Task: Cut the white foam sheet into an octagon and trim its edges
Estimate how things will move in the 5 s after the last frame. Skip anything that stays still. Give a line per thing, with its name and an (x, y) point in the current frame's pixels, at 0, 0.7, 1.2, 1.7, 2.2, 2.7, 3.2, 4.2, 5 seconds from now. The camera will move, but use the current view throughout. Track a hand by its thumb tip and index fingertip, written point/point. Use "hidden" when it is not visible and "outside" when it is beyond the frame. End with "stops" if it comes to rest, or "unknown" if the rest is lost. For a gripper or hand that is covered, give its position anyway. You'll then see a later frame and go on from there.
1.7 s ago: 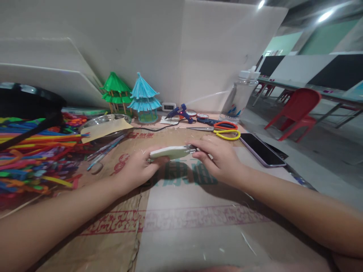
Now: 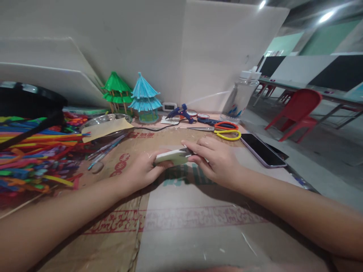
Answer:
small metal craft knife: (189, 152) (187, 154) (193, 145) (191, 150) (191, 146) (194, 150) (191, 154) (191, 154) (189, 158)
right hand: (190, 157)/(182, 145) (187, 158)/(181, 148) (193, 151)/(187, 144) (191, 154)/(185, 146) (192, 148)/(186, 143) (195, 153)/(189, 148) (193, 157)/(186, 152) (193, 158)/(185, 153) (189, 162)/(180, 155)

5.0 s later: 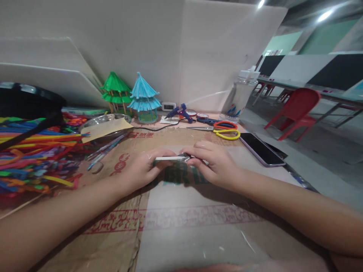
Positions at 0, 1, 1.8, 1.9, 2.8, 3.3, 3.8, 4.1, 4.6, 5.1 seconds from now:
white foam octagon with pale green face: (171, 159) (171, 156) (172, 155) (172, 152) (170, 151) (170, 153) (171, 154) (171, 154) (170, 158) (171, 155)
small metal craft knife: (188, 157) (191, 153) (190, 147) (193, 140) (192, 151) (191, 154) (191, 153) (190, 154) (186, 158) (191, 153)
left hand: (167, 161)/(176, 158) (168, 160)/(174, 158) (169, 160)/(172, 156) (169, 157)/(170, 153) (167, 154)/(172, 153) (167, 155)/(172, 155) stops
right hand: (188, 162)/(180, 155) (191, 155)/(185, 150) (190, 150)/(182, 146) (193, 144)/(186, 141) (192, 154)/(185, 148) (190, 157)/(185, 151) (190, 156)/(184, 153) (190, 157)/(184, 153) (187, 163)/(181, 156) (191, 156)/(184, 151)

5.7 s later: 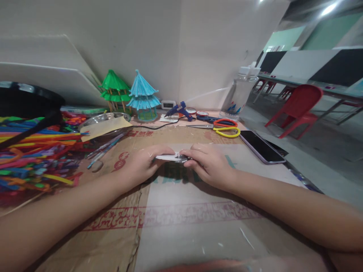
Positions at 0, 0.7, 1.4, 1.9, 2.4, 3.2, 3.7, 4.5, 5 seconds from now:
white foam octagon with pale green face: (171, 158) (169, 149) (171, 153) (172, 153) (171, 155) (172, 154) (172, 156) (171, 153) (171, 151)
small metal craft knife: (184, 158) (192, 141) (191, 145) (191, 144) (189, 147) (189, 148) (186, 149) (194, 144) (190, 142)
left hand: (163, 158)/(173, 157) (166, 150)/(166, 144) (169, 155)/(169, 149) (169, 156)/(169, 149) (168, 158)/(172, 150) (167, 159)/(172, 152) (169, 161)/(175, 154) (172, 152)/(171, 150) (169, 155)/(171, 151)
right hand: (185, 162)/(178, 155) (193, 144)/(187, 140) (191, 149)/(186, 141) (192, 148)/(187, 143) (188, 152)/(184, 144) (188, 153)/(184, 146) (187, 151)/(181, 146) (187, 147)/(187, 150) (191, 145)/(185, 142)

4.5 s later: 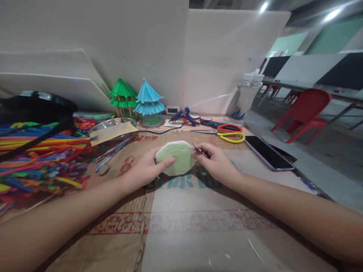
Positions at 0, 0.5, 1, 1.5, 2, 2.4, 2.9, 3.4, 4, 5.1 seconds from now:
white foam octagon with pale green face: (176, 158) (175, 156) (176, 158) (176, 159) (176, 161) (176, 163) (175, 160) (176, 164) (176, 165) (175, 167)
small metal craft knife: (199, 150) (195, 148) (195, 150) (194, 153) (193, 155) (191, 157) (192, 156) (190, 161) (189, 162) (185, 165)
left hand: (177, 157)/(175, 155) (174, 161)/(176, 157) (173, 163)/(179, 157) (173, 164)/(178, 160) (172, 165)/(178, 163) (172, 167)/(179, 163) (170, 165)/(178, 161) (172, 167)/(180, 163) stops
right hand: (192, 152)/(191, 155) (196, 151)/(190, 147) (195, 152)/(190, 151) (196, 152)/(191, 152) (193, 158)/(188, 154) (193, 159)/(188, 157) (193, 159)/(189, 155) (190, 164)/(187, 160) (190, 165)/(188, 162) (187, 170)/(183, 164)

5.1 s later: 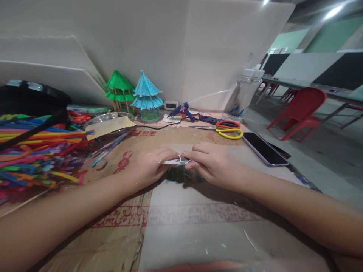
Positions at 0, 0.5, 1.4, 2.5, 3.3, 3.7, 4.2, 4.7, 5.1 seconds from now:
white foam octagon with pale green face: (174, 162) (174, 158) (172, 147) (174, 154) (174, 156) (175, 157) (174, 156) (175, 158) (174, 152)
small metal craft knife: (184, 160) (190, 149) (195, 142) (194, 146) (194, 147) (193, 146) (193, 146) (189, 148) (196, 138)
left hand: (171, 162)/(178, 160) (172, 160)/(178, 157) (172, 151)/(173, 147) (169, 156)/(168, 150) (171, 157)/(170, 150) (172, 159)/(171, 149) (172, 158)/(171, 149) (173, 161)/(175, 152) (173, 152)/(169, 142)
right hand: (186, 165)/(182, 159) (192, 150)/(186, 148) (194, 146)/(189, 144) (193, 150)/(190, 144) (194, 151)/(189, 145) (193, 150)/(187, 146) (192, 151)/(187, 146) (189, 153)/(183, 148) (193, 141)/(189, 142)

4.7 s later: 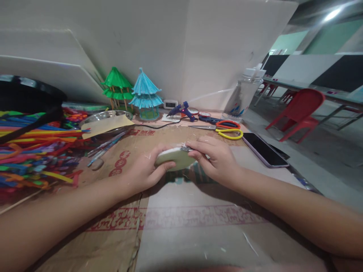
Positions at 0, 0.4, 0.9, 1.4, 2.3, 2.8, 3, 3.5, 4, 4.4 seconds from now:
white foam octagon with pale green face: (174, 159) (173, 153) (172, 150) (172, 151) (173, 153) (173, 154) stops
small metal craft knife: (189, 149) (196, 138) (194, 140) (195, 149) (194, 147) (191, 152) (190, 153) (189, 153) (186, 157) (185, 154)
left hand: (171, 161)/(174, 152) (172, 152)/(167, 142) (165, 153)/(169, 152) (167, 154)/(171, 153) (167, 155)/(172, 154) (167, 157)/(173, 155) (167, 158)/(173, 155) (167, 158)/(172, 155) (166, 161)/(175, 155) (168, 160)/(176, 155)
right hand: (189, 154)/(183, 148) (192, 142)/(189, 143) (194, 147)/(188, 143) (193, 153)/(188, 146) (194, 150)/(188, 148) (189, 158)/(184, 151) (189, 158)/(183, 152) (189, 155)/(183, 151) (186, 161)/(179, 154) (186, 159)/(180, 152)

